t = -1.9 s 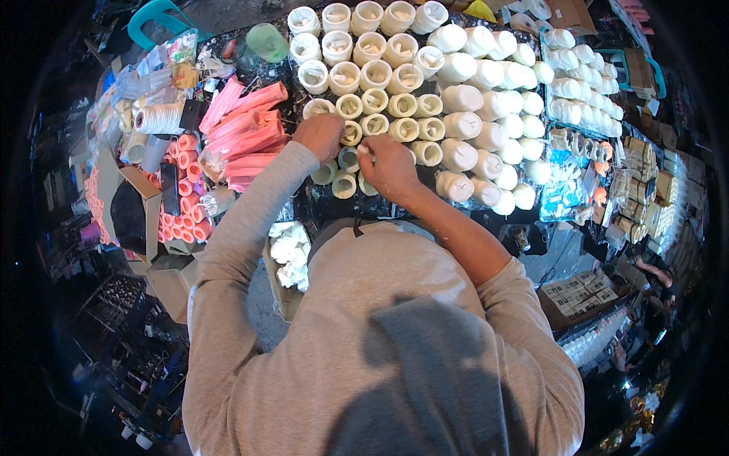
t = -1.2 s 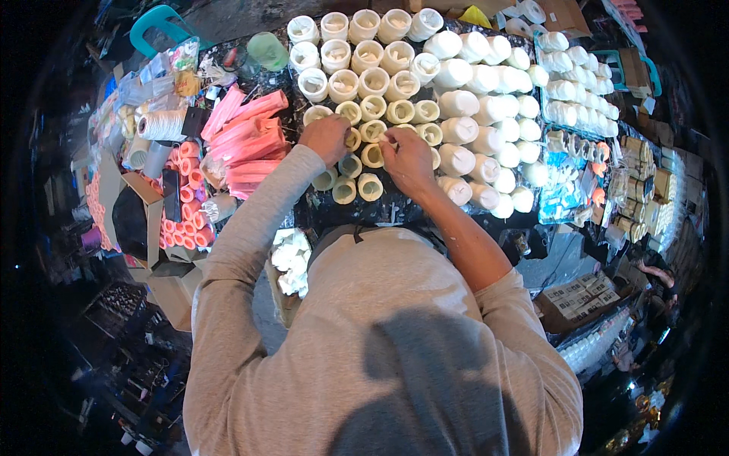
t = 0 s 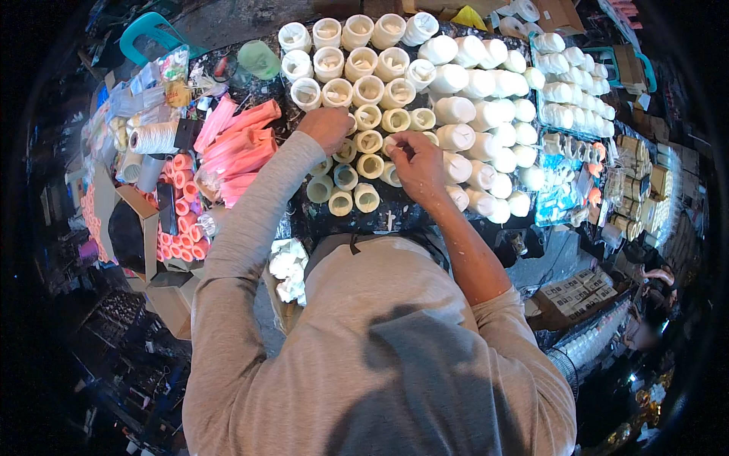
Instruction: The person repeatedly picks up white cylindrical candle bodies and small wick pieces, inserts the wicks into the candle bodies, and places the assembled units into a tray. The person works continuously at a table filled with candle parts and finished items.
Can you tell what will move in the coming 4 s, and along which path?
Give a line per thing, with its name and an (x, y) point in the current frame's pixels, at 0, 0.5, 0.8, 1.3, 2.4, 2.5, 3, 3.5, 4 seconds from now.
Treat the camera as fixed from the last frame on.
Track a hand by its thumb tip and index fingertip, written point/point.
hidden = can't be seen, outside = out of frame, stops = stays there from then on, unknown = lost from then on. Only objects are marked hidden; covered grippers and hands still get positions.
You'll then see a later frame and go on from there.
small white wax piece: (390, 144) (365, 134) (347, 128) (371, 145) hidden hidden hidden hidden hidden
left hand: (338, 134)/(338, 130) (334, 124)/(332, 122) (336, 125)/(336, 121) (329, 125)/(330, 123) (394, 225)/(396, 210) (413, 235)/(416, 221) (467, 246)/(468, 234) (477, 246)/(481, 234) (543, 228)/(536, 213)
right hand: (391, 149)/(394, 141) (367, 139)/(368, 130) (350, 138)/(349, 128) (371, 153)/(370, 139) (562, 187)/(561, 191) (565, 177)/(565, 182) (555, 170)/(559, 170) (552, 172)/(550, 164) (561, 191)/(560, 186)

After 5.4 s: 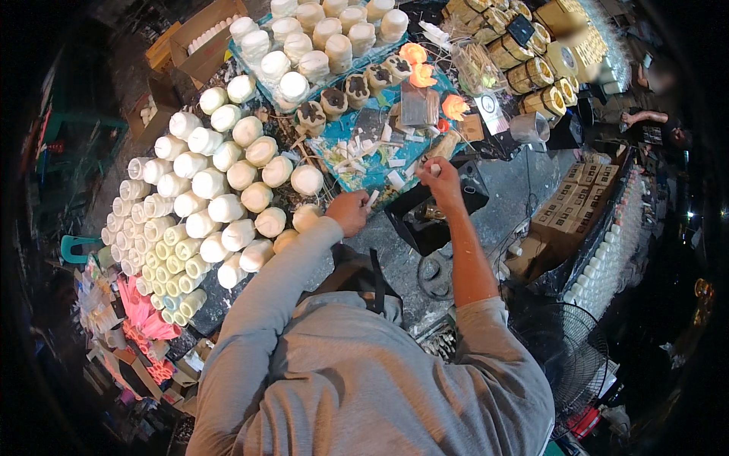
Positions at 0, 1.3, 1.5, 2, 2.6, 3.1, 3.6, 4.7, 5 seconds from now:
short white wax stick: (372, 199) (335, 242) (334, 239) (330, 243) (331, 243) (320, 250) (284, 281) (216, 327) (203, 332)
bunch of white wax sticks: (435, 170) (394, 138) (396, 139) (403, 142) (413, 145) (397, 140) hidden (230, 298) (213, 307)
left hand: (367, 214)/(365, 200) (344, 253)/(345, 249) (344, 250)/(344, 247) (341, 252)/(341, 249) (342, 254)/(340, 254) (335, 250)/(334, 257) (299, 277)/(303, 282) (215, 315)/(217, 310) (202, 323)/(201, 316)
right hand: (415, 170)/(417, 163) (398, 146)/(402, 137) (404, 141)/(408, 133) (403, 149)/(404, 139) (408, 149)/(410, 147) (398, 143)/(402, 135) (434, 129)/(440, 125) (233, 312)/(229, 308) (213, 319)/(210, 314)

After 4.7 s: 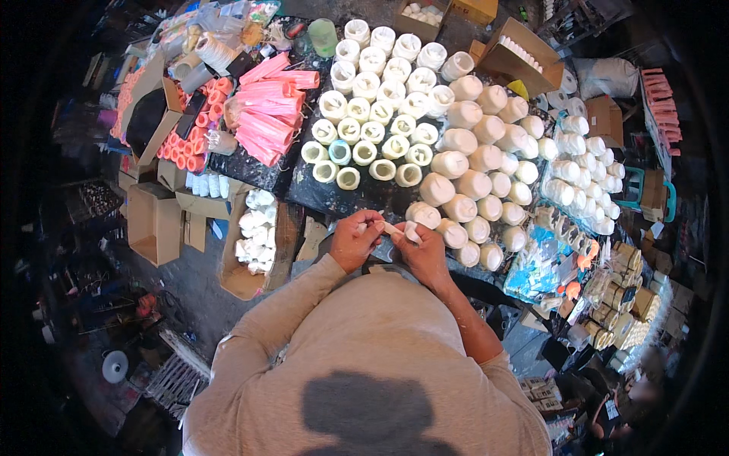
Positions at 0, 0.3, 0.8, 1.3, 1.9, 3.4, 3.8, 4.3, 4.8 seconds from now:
short white wax stick: (361, 228) (346, 216) (318, 196) hidden hidden (306, 147) hidden hidden hidden
bunch of white wax sticks: (409, 231) (392, 219) (370, 205) (330, 168) (338, 167) (372, 176) (360, 167) (347, 157) (361, 177)
left hand: (381, 224)/(382, 220) (364, 213)/(367, 206) (337, 194)/(338, 191) (313, 172)/(314, 165) (306, 166)/(315, 152) (315, 151)/(315, 145) (332, 161)/(338, 154) (331, 156)/(335, 153) (331, 163)/(340, 151)
right hand: (395, 241)/(392, 233) (375, 223)/(371, 214) (351, 204)/(355, 197) (333, 173)/(328, 156) (338, 171)/(338, 156) (365, 168)/(367, 164) (356, 169)/(364, 170) (341, 160)/(353, 165) (353, 178)/(359, 169)

